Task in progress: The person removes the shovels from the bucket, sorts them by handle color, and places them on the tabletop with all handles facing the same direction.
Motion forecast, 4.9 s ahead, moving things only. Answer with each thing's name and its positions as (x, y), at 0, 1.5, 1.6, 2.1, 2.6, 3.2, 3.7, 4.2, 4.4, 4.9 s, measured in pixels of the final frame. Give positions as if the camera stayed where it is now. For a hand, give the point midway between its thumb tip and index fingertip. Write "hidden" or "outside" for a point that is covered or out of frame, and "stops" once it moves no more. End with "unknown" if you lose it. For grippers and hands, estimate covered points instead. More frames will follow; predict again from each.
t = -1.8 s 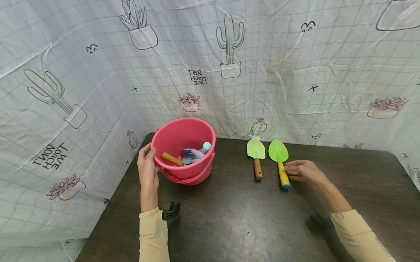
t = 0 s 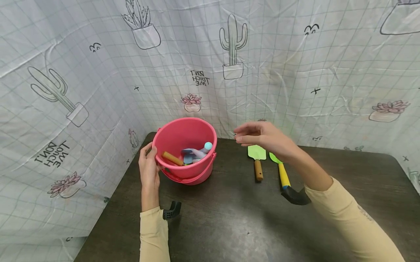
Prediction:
right hand: (243, 137) (197, 134) (195, 134) (182, 140) (176, 145) (174, 148) (174, 149) (175, 153) (175, 154) (178, 159)

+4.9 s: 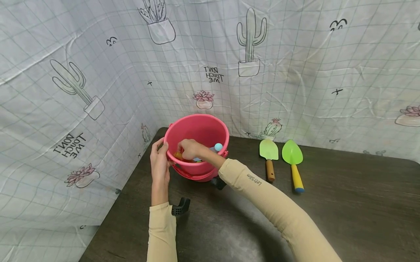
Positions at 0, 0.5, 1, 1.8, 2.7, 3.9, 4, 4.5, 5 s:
pointed green shovel with wooden handle: (183, 158) (183, 158) (183, 154) (185, 147) (191, 143) (209, 128) (209, 127) (222, 122) (231, 118)
right hand: (189, 156) (191, 157) (187, 151) (191, 134) (199, 127) (232, 119) (234, 118) (249, 117) (256, 116)

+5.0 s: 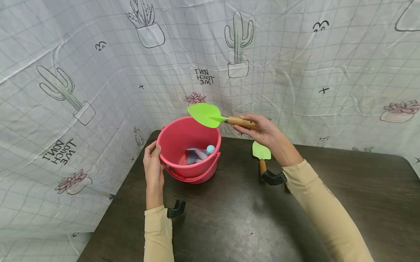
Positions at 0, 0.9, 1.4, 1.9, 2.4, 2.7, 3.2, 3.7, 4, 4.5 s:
pointed green shovel with wooden handle: (222, 119) (239, 115) (246, 114) (260, 115) (273, 118) (283, 120) (296, 126) (307, 134) (310, 140) (313, 149)
right hand: (247, 116) (250, 120) (256, 119) (268, 120) (283, 124) (292, 127) (306, 134) (315, 142) (319, 147) (322, 155)

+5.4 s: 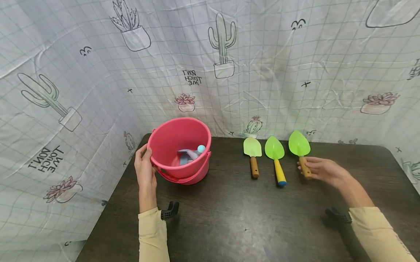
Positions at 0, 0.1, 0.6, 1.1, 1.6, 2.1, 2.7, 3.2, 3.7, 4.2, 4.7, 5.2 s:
right hand: (306, 160) (306, 161) (307, 163) (306, 164) (306, 166) (310, 166) (311, 166) (314, 161) (314, 149) (304, 141) (292, 137) (277, 131)

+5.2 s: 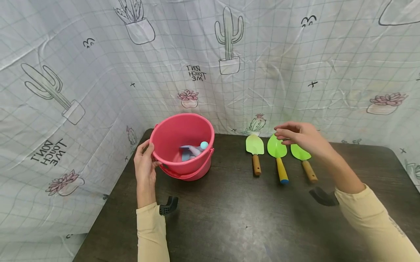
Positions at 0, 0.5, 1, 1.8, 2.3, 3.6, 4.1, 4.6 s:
right hand: (281, 130) (258, 120) (237, 117) (211, 124) (200, 130) (185, 143) (187, 145) (192, 147)

